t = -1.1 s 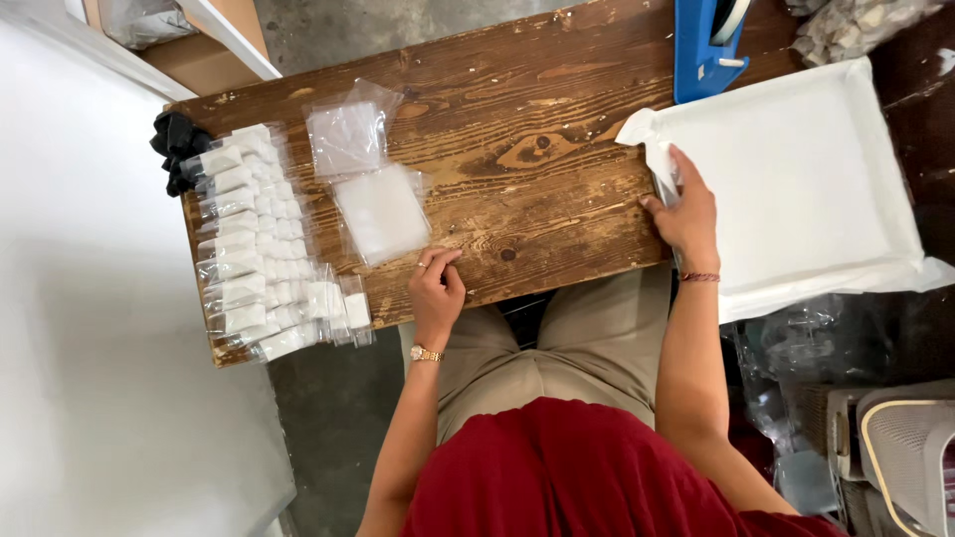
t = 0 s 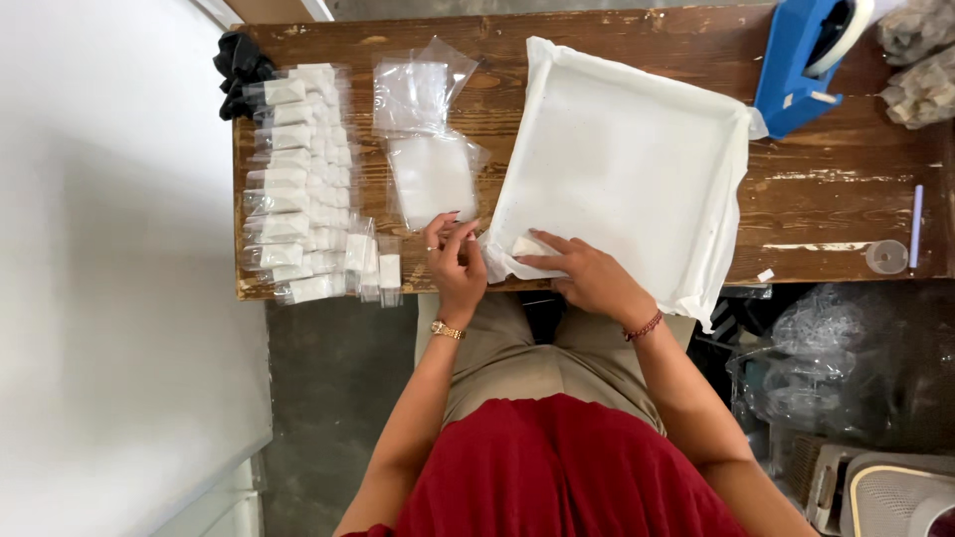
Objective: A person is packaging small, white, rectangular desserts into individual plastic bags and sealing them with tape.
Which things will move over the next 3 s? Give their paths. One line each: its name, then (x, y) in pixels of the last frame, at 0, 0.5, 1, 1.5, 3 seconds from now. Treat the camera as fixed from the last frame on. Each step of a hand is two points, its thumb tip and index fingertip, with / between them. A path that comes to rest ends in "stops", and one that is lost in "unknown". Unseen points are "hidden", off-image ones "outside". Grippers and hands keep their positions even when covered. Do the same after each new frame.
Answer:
white dessert in clear plastic bag: (358, 252) (358, 252) (358, 252) (358, 252) (539, 195)
left hand: (468, 234)/(477, 223) (491, 239)/(486, 217) (498, 247)/(507, 228) (480, 285)/(480, 260) (481, 302)/(474, 276)
right hand: (561, 283)/(524, 263) (502, 254)/(502, 231) (569, 263)/(555, 240) (567, 249)/(541, 225) (541, 212)/(542, 189)

